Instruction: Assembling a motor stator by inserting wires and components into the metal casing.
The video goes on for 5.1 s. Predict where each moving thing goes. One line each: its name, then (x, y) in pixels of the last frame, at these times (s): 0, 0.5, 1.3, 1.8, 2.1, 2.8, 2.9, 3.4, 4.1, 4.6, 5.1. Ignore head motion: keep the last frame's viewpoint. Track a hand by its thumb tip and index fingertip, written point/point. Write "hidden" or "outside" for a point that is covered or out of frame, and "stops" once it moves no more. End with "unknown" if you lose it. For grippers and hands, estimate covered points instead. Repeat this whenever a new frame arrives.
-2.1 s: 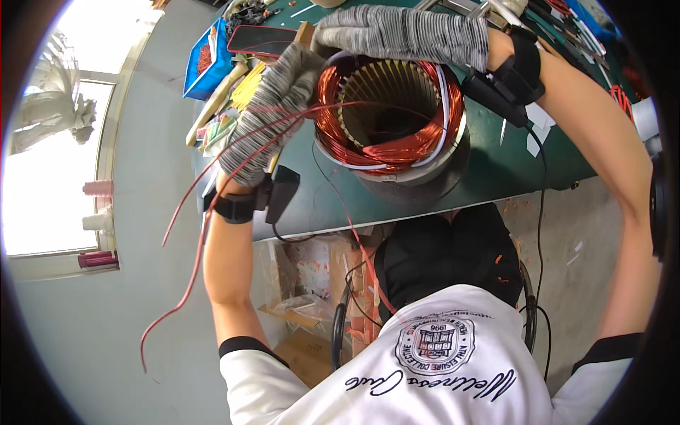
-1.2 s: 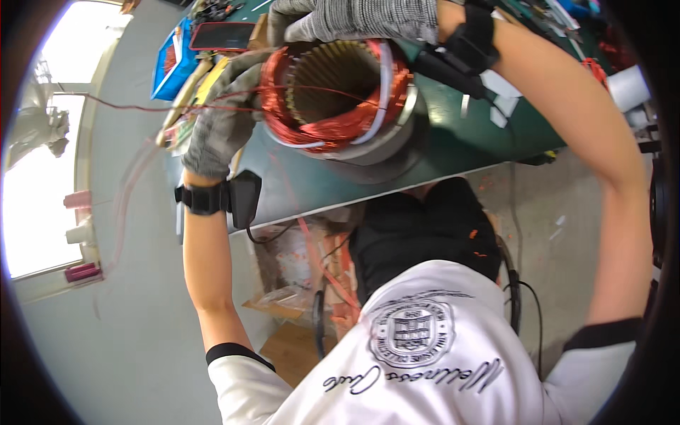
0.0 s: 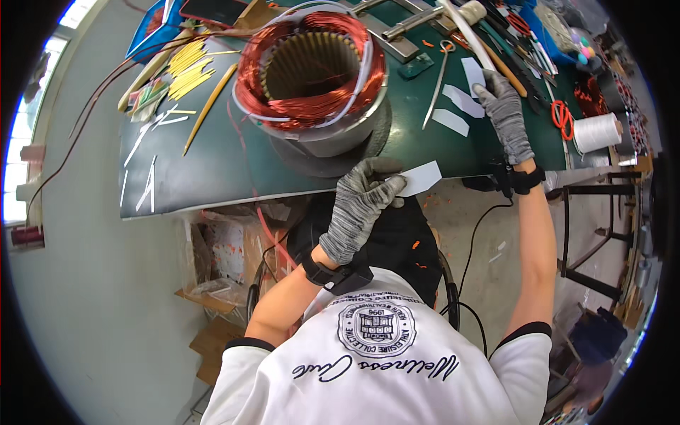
white insulation paper piece: (421, 177) (363, 184) (309, 163) (272, 150) (220, 87) hidden hidden hidden (255, 43) (258, 20) (262, 28)
white insulation paper piece: (473, 74) (444, 95) hidden hidden (411, 65) (486, 81) (452, 69) (445, 67) (436, 63) (404, 71) (376, 45)
dark round turntable: (331, 161) (331, 161) (324, 163) (335, 165) (328, 165) (328, 165) (328, 165) (328, 165) (345, 167) (382, 154) (341, 162)
left hand: (398, 179)/(396, 167) (358, 189)/(362, 184) (271, 67)/(270, 45) (284, 150)/(256, 119) (228, 90)/(236, 70) (210, 115)/(233, 95) (235, 53)/(261, 40) outside (274, 32)/(297, 22) (299, 16)/(314, 18) (286, 18)/(312, 12)
right hand: (474, 86)/(475, 78) (472, 99)/(461, 93) outside (469, 24)/(462, 24) (425, 45)/(409, 46) (498, 69)/(485, 66) (466, 53)/(452, 53) outside (436, 63)/(437, 67) (406, 74)/(406, 79) (367, 33)/(375, 34)

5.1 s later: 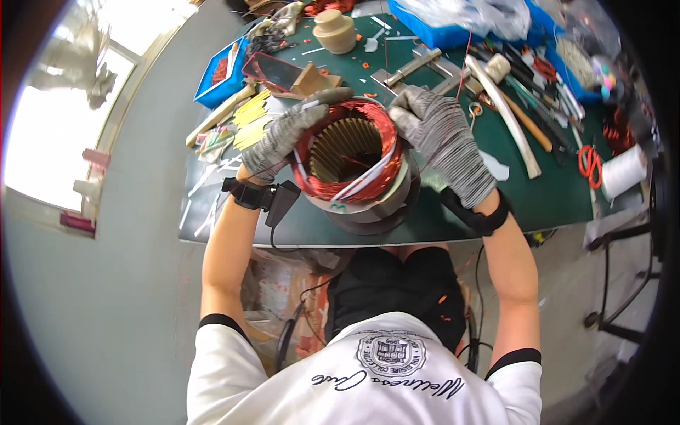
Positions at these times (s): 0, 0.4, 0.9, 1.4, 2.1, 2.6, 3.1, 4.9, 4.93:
motor stator with copper windings: (351, 159) (366, 154) (369, 153) (370, 154) (380, 153) (372, 154) (378, 153) (376, 145) (369, 147)
white insulation paper piece: (310, 105) (335, 93) (339, 93) (330, 92) (332, 88) (334, 85) hidden hidden hidden
white insulation paper piece: (397, 125) (391, 114) (383, 101) (375, 89) (383, 89) (363, 95) (365, 93) hidden hidden
left hand: (325, 105)/(349, 94) (345, 104)/(366, 91) (349, 104)/(369, 92) (343, 96)/(365, 90) (348, 94)/(367, 92) (349, 104)/(363, 90) (351, 105)/(365, 86) (330, 105)/(341, 84) (315, 115)/(323, 91)
right hand: (393, 112)/(402, 111) (396, 99)/(401, 100) (398, 93)/(402, 97) (384, 91)/(391, 88) (395, 85)/(396, 86) (377, 90)/(377, 87) (379, 87)/(378, 86) (399, 81)/(387, 78) (407, 77)/(395, 72)

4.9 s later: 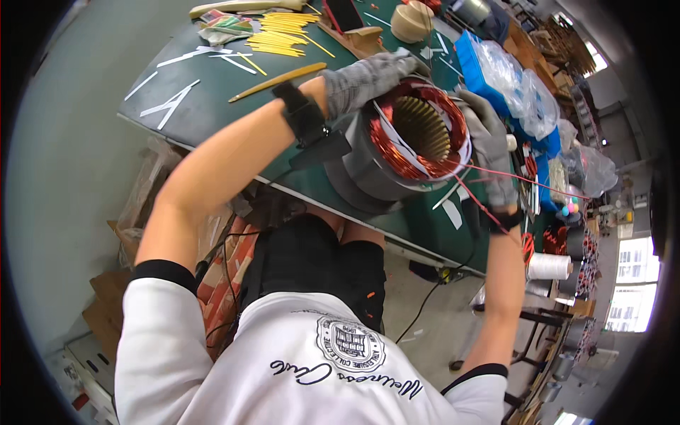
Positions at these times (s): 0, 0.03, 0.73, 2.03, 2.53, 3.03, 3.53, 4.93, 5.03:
white insulation paper piece: hidden hidden (349, 101) (383, 133) (373, 133) (389, 132) (388, 104) hidden hidden
dark round turntable: (353, 195) (350, 196) (333, 138) (333, 138) (333, 138) (333, 138) (333, 138) (352, 190) (352, 188)
left hand: (409, 78)/(427, 71) (397, 76)/(416, 65) (342, 113)/(349, 106) (369, 146)/(365, 142) (364, 142)/(361, 144) (386, 147)/(382, 149) (384, 121)/(376, 122) (383, 90)/(377, 81) (383, 85)/(380, 75)
right hand: (470, 108)/(460, 97) (477, 110)/(467, 98) (501, 151)/(473, 148) (439, 94)/(408, 72) (419, 97)/(401, 87) (432, 109)/(418, 103) (431, 112)/(416, 102) (491, 123)/(462, 104) (495, 117)/(463, 100)

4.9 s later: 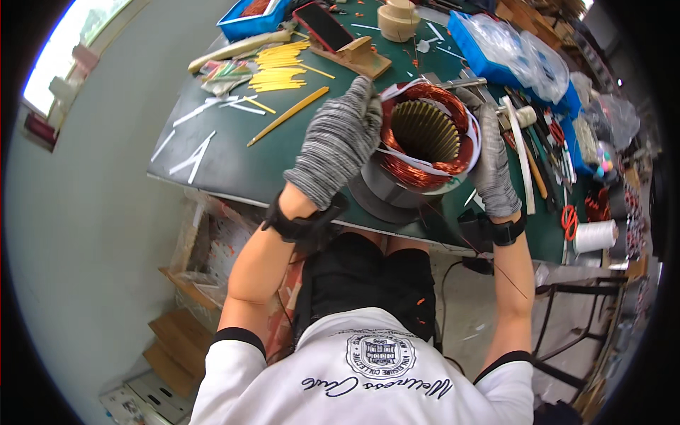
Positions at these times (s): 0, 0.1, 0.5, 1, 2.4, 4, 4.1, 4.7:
left hand: (377, 106)/(370, 99) (376, 100)/(372, 92) (384, 87)/(389, 77) (395, 82)/(395, 81) (388, 100)/(386, 91) (397, 81)/(417, 83) (397, 82)/(416, 83) (419, 83)/(413, 82)
right hand: (493, 105)/(460, 93) (495, 98)/(460, 90) (420, 77)/(409, 71) (419, 84)/(419, 83) (509, 36)/(490, 16) (437, 107)/(429, 85) (436, 106)/(428, 85) (433, 86)/(425, 87)

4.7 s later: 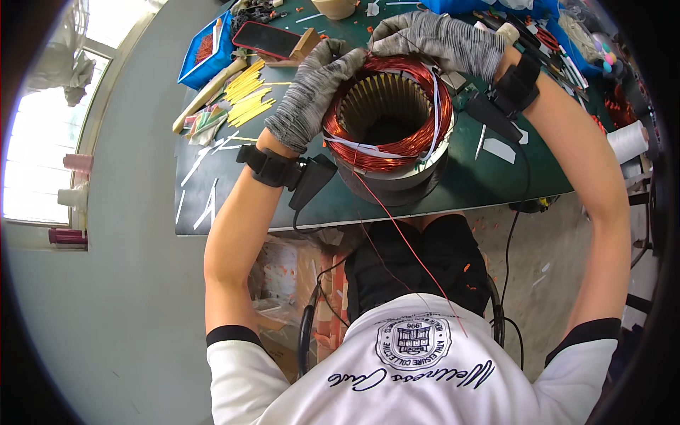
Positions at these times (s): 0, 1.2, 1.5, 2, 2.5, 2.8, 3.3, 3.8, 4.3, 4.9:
motor stator with copper windings: (388, 122) (382, 126) (378, 131) (362, 130) (384, 118) (381, 120) (393, 113) (393, 112) (389, 113) (382, 122)
dark round turntable: (393, 197) (393, 197) (380, 199) (367, 213) (392, 192) (398, 194) stops
left hand: (361, 53)/(360, 54) (368, 58)/(377, 50) (351, 71)/(364, 52) unknown
right hand: (376, 49)/(373, 52) (386, 48)/(384, 52) (399, 27)/(385, 28) unknown

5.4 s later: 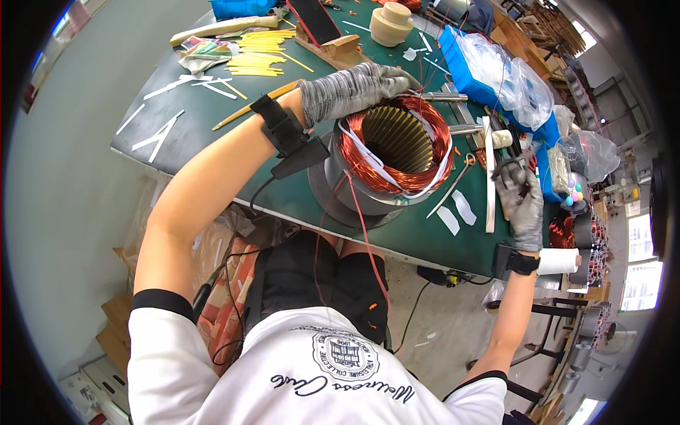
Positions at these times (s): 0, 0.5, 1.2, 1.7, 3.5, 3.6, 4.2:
needle-nose pliers: (512, 161) (458, 132) (454, 122) (458, 124) (447, 119) (446, 120) (466, 144)
left hand: (411, 88)/(417, 92) (415, 94)/(427, 103) (406, 99)/(428, 104) (398, 104)/(433, 102) (411, 98)/(420, 99) (411, 99)/(419, 100) (404, 98)/(414, 98)
right hand: (531, 175)/(523, 180) (460, 149)/(467, 141) (464, 142)/(469, 127) (463, 137)/(468, 129) (458, 138)/(464, 122) (459, 140)/(465, 124) (463, 161)/(465, 149)

